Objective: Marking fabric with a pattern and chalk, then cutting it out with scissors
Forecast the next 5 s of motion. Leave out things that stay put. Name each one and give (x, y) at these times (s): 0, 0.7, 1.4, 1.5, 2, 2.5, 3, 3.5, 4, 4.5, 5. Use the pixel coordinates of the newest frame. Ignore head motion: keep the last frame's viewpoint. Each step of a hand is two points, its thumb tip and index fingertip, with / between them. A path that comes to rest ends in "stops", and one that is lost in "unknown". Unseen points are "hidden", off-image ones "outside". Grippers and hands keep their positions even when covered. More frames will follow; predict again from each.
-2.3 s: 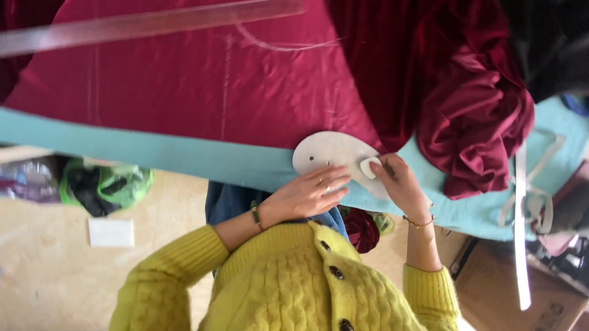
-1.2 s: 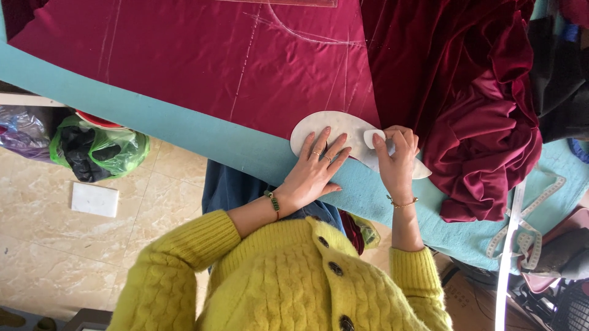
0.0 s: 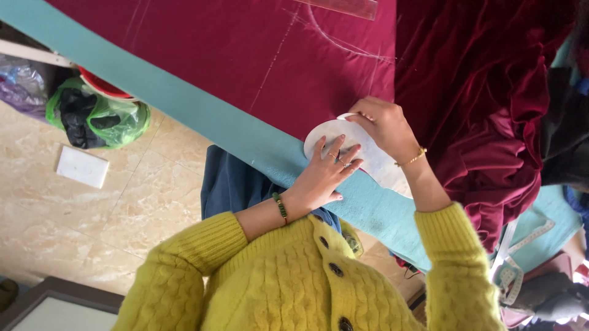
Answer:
white French curve template: (361, 149) (365, 162) (382, 160) (384, 162) (522, 169) (493, 194) stops
white tailor's chalk: (347, 117) (298, 138) (377, 161) (373, 164) (539, 188) (320, 162) (318, 135) (304, 143) (308, 146) (339, 128) (399, 212)
left hand: (337, 195)/(359, 162) (339, 196)/(359, 161) (339, 192)/(367, 167) (343, 193)/(366, 173) (285, 145)/(304, 111) (274, 148)/(303, 131) (280, 136)/(309, 128) (283, 136)/(309, 127) (281, 136)/(305, 130) (284, 137)/(306, 130) (249, 22)/outside
right hand: (346, 117)/(345, 115) (305, 135)/(301, 135) (379, 163)/(385, 158) (379, 167)/(382, 164) (543, 189)/(533, 198) (322, 157)/(332, 155) (320, 131)/(328, 128) (304, 142)/(311, 138) (308, 146)/(317, 140) (344, 125)/(351, 126) (403, 211)/(399, 212)

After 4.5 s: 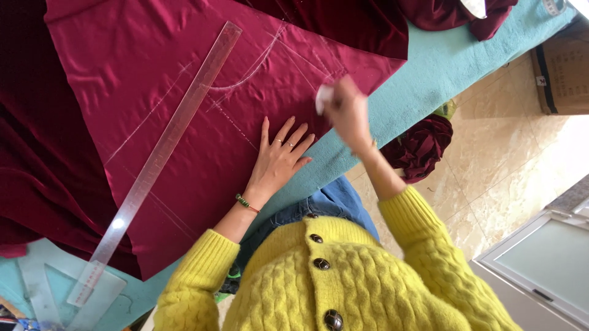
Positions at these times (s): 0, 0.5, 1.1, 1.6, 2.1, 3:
white tailor's chalk: (324, 98) (433, 67) (401, 81) stops
long clear straight ruler: (156, 163) (156, 163) (151, 200) (251, 186) (243, 194) (251, 193)
left hand: (312, 157)/(315, 136) (212, 148)/(192, 128) (178, 182)/(155, 181) (268, 182)/(255, 175) stops
right hand: (325, 98)/(329, 92) (434, 67)/(432, 71) (393, 88)/(419, 69) (317, 143)/(320, 121) (319, 138)/(321, 120) (316, 144)/(321, 127)

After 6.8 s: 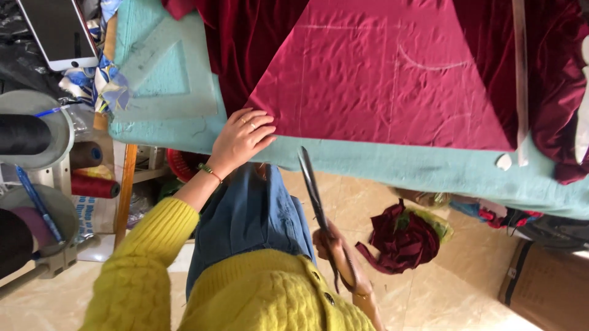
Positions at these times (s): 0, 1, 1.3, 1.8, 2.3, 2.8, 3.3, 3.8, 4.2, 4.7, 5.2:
large tailor's scissors: (324, 221) (283, 172) (283, 173) (284, 150) (286, 124) (290, 101) (292, 82) (293, 75) (299, 98) (407, 212) (434, 205)
burgundy satin fabric piece: (377, 69) (380, 87) (379, 87) (378, 84) (380, 77) (381, 74) (380, 72) (380, 72) (381, 78) (384, 57) (384, 57)
left hand: (275, 134)/(274, 128) (263, 127)/(267, 126) (262, 126)/(265, 126) (261, 125)/(262, 126) (262, 124)/(260, 125) (261, 126)/(262, 126) (261, 128)/(263, 126) (261, 129)/(263, 126) (265, 126)/(266, 125) (325, 149)/(332, 144) (416, 165)/(430, 147)
right hand: (337, 237)/(316, 241) (281, 184)/(281, 170) (286, 180)/(271, 177) (285, 156)/(271, 159) (287, 127)/(273, 136) (291, 99)/(278, 118) (293, 82)/(280, 105) (293, 75)/(281, 99) (302, 100)/(285, 121) (416, 217)/(393, 210) (445, 214)/(422, 205)

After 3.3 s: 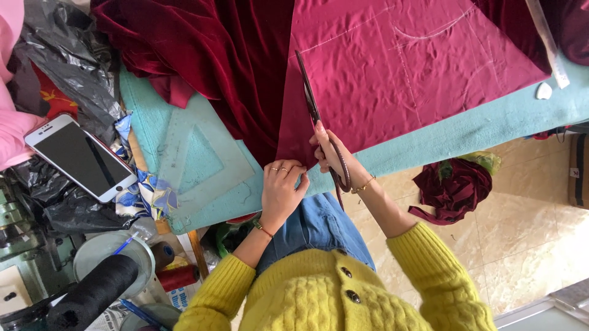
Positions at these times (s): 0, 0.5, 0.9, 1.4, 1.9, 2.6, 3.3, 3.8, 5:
large tailor's scissors: (316, 120) (313, 112) (329, 133) (473, 190) (495, 169) (491, 160) (474, 155) (467, 143) (457, 109)
burgundy satin fabric piece: (388, 63) (388, 62) (393, 68) (386, 45) (386, 45) (386, 45) (386, 45) (386, 45) (390, 28)
left hand: (303, 172)/(305, 171) (303, 172)/(304, 170) (307, 171)/(308, 169) (370, 165)/(376, 158) (462, 138)/(469, 116) (463, 138)/(473, 110) (469, 140)/(472, 106) (471, 130)/(468, 100) (437, 49)/(450, 71)
right hand: (319, 122)/(312, 143) (315, 114)/(309, 136) (334, 135)/(324, 158) (486, 193)/(457, 192) (512, 175)/(482, 172) (498, 166)/(477, 167) (482, 157)/(458, 165) (478, 145)/(447, 156) (463, 110)/(429, 121)

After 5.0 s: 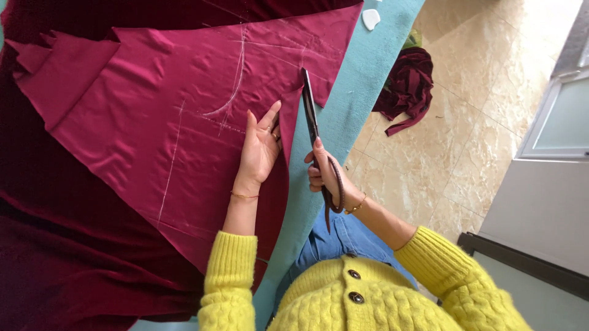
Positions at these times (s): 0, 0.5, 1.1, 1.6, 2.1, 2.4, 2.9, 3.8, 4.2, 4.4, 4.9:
large tailor's scissors: (314, 135) (303, 126) (296, 116) (294, 109) (298, 111) (325, 110) (368, 71) (362, 38) (346, 28) (342, 36) (327, 33)
burgundy satin fabric piece: (202, 120) (200, 119) (201, 118) (200, 119) (199, 119) (201, 124) (221, 130) stops
left hand: (248, 112)/(280, 102) (233, 110)/(270, 98) (224, 110)/(262, 96) (222, 109)/(259, 96) (231, 110)/(265, 96) (277, 125)/(285, 107) (310, 104)/(296, 90) (309, 75)/(288, 63) (309, 75)/(283, 60) stops
right hand: (317, 138)/(305, 160) (303, 126)/(292, 148) (296, 114)/(281, 136) (293, 107)/(278, 130) (299, 109)/(284, 133) (332, 105)/(313, 132) (371, 67)/(368, 90) (368, 36)/(379, 49) (348, 28)/(366, 38) (347, 32)/(356, 50) (332, 31)/(349, 45)

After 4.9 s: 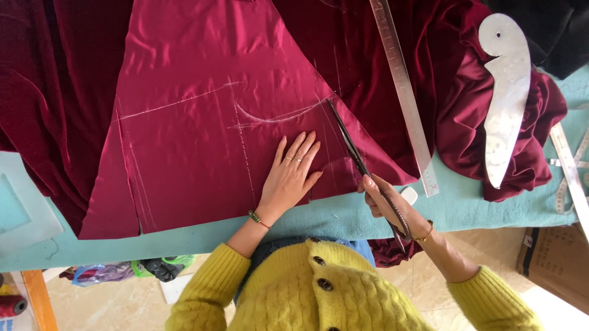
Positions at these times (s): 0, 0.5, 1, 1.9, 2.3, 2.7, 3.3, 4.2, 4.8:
large tailor's scissors: (364, 169) (361, 165) (358, 171) (398, 71) (377, 64) (372, 67) (362, 81) (343, 114) (319, 133)
left hand: (323, 171)/(321, 141) (322, 173)/(320, 143) (323, 173)/(318, 145) (339, 139)/(338, 124) (340, 139)/(341, 123) (340, 138)/(341, 122) (341, 135)/(340, 122) (356, 153)/(345, 125) (348, 191)/(343, 145)
right hand: (366, 174)/(365, 194) (361, 167)/(359, 186) (356, 176)/(358, 196) (424, 78)/(399, 76) (398, 67)/(371, 75) (396, 65)/(374, 81) (377, 92)/(370, 91) (346, 123)/(367, 124) (323, 141)/(338, 147)

